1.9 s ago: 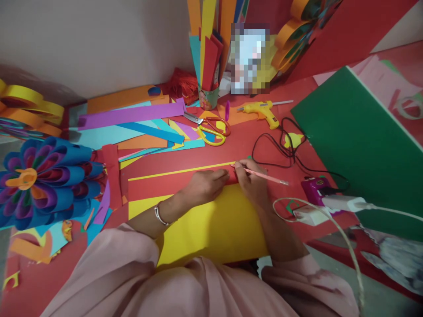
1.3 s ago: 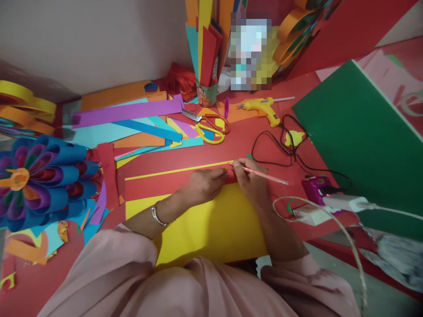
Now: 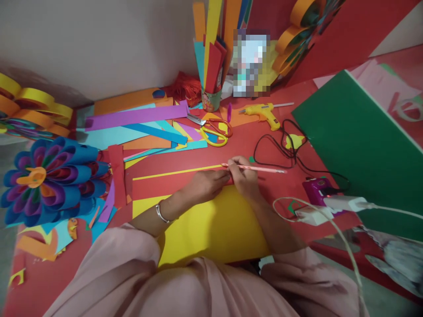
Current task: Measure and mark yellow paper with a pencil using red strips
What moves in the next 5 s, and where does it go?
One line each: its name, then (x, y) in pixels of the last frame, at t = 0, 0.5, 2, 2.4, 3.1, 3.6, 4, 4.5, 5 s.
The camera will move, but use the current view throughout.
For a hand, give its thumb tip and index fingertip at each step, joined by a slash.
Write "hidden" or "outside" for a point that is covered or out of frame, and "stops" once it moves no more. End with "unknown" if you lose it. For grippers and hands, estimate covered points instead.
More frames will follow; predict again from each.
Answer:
pink pencil: (255, 168) (254, 172) (258, 173) (248, 168) (247, 167) (243, 169) (242, 169) (242, 168) (232, 169)
left hand: (222, 183)/(230, 179) (213, 183)/(223, 178) (213, 184)/(223, 179) (209, 188)/(217, 181) (204, 187)/(210, 182) (203, 187)/(210, 182) (204, 187)/(210, 182) (204, 187)/(211, 182) (199, 185)/(207, 181)
right hand: (229, 160)/(229, 167) (230, 163)/(229, 169) (230, 161)/(229, 167) (224, 162)/(224, 169) (220, 162)/(220, 169) (219, 164)/(220, 170) (219, 164)/(219, 171) (219, 163)/(219, 170) (209, 165)/(210, 171)

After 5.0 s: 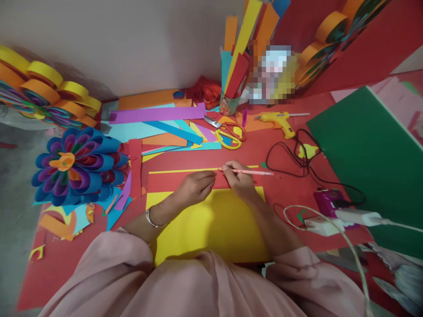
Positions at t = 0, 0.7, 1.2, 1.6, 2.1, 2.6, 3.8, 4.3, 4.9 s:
pink pencil: (246, 172) (244, 172) (245, 170) (245, 169) (246, 167) (235, 172) (237, 172) (224, 171) (224, 171)
left hand: (213, 184)/(220, 181) (212, 182)/(219, 181) (212, 186)/(219, 181) (198, 192)/(204, 181) (202, 193)/(207, 182) (202, 192)/(207, 182) (202, 193)/(207, 182) (198, 189)/(203, 180) (197, 189)/(203, 180)
right hand: (224, 165)/(224, 171) (223, 166)/(223, 172) (224, 165)/(223, 171) (224, 165)/(223, 171) (221, 162)/(220, 169) (214, 166)/(213, 172) (214, 165)/(214, 171) (204, 167)/(205, 171) (204, 167)/(204, 172)

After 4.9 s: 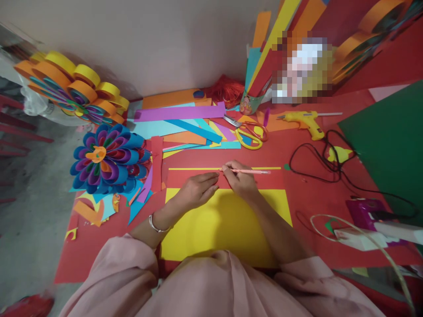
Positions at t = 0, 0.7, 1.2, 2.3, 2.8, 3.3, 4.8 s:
pink pencil: (245, 171) (247, 170) (248, 170) (235, 172) (227, 169) (226, 170) (216, 166)
left hand: (216, 188)/(221, 179) (216, 190)/(219, 180) (213, 198)/(213, 179) (211, 196)/(213, 179) (209, 195)/(213, 181) (207, 193)/(213, 181) (203, 193)/(211, 190)
right hand: (224, 166)/(223, 171) (226, 165)/(224, 170) (222, 164)/(221, 169) (214, 166)/(215, 172) (205, 165)/(206, 170) (205, 165)/(206, 171) (195, 165)/(196, 171)

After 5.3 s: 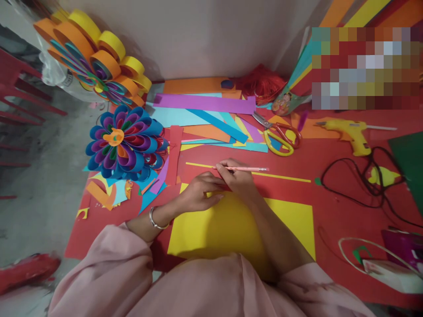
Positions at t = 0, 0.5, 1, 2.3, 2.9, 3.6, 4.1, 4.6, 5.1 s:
pink pencil: (241, 168) (232, 163) (230, 164) (220, 157) (221, 157) (223, 158) (293, 185) (311, 178) (309, 179)
long red paper strip: (262, 187) (262, 187) (262, 187) (262, 187) (262, 187) (262, 187) (262, 187) (252, 184) (257, 191)
left hand: (222, 196)/(231, 194) (222, 195)/(229, 193) (222, 195)/(229, 194) (221, 194)/(226, 194) (221, 194)/(226, 194) (221, 195)/(228, 193) (226, 192)/(228, 190) (225, 182)/(224, 167) (227, 188)/(222, 173)
right hand: (219, 164)/(218, 170) (208, 162)/(208, 167) (208, 163)/(207, 167) (198, 160)/(199, 166) (198, 161)/(199, 166) (198, 158)/(198, 163) (287, 189)/(278, 190) (294, 194)/(304, 189) (293, 194)/(306, 190)

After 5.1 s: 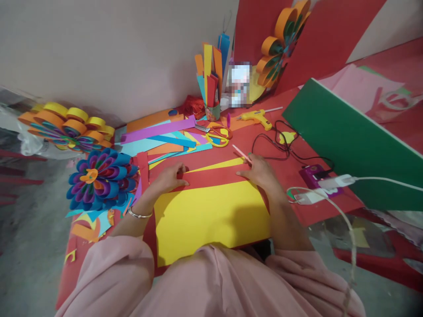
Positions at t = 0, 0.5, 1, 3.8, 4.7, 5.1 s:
pink pencil: (243, 156) (255, 152) (242, 131) (258, 192) (234, 197) (240, 190)
long red paper strip: (210, 177) (210, 163) (203, 137) (212, 199) (211, 188) (211, 182)
left hand: (190, 183)/(184, 174) (177, 169)/(176, 170) (162, 164)/(163, 164) (150, 225)/(150, 208) (198, 222)/(203, 218) (229, 238)/(235, 223)
right hand: (238, 171)/(245, 164) (245, 157)/(247, 158) (235, 138)/(239, 145) (254, 201)/(255, 201) (245, 197)/(242, 187) (250, 189)/(247, 179)

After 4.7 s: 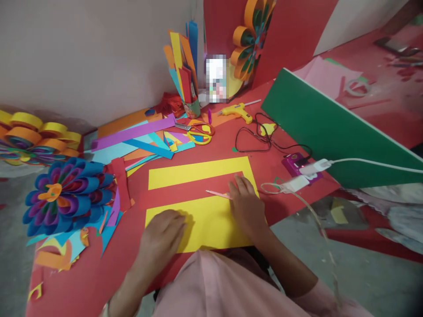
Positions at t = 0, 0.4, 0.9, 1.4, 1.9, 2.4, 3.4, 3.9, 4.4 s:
pink pencil: (221, 195) (227, 187) (228, 188) (230, 189) (231, 188) (231, 190) (228, 193) (227, 193) (230, 196)
long red paper strip: (197, 188) (197, 183) (194, 183) (190, 183) (195, 180) (195, 182) (192, 176) stops
left hand: (184, 228)/(189, 222) (220, 238)/(224, 222) (215, 234)/(224, 224) (211, 193)/(218, 188) (210, 193)/(216, 186) (210, 192)/(215, 185) (209, 190)/(218, 180) stops
right hand: (233, 194)/(229, 184) (236, 185)/(233, 175) (235, 184)/(233, 174) (237, 186)/(234, 172) (236, 188)/(233, 169) (234, 188)/(232, 172) (237, 185)/(234, 173) stops

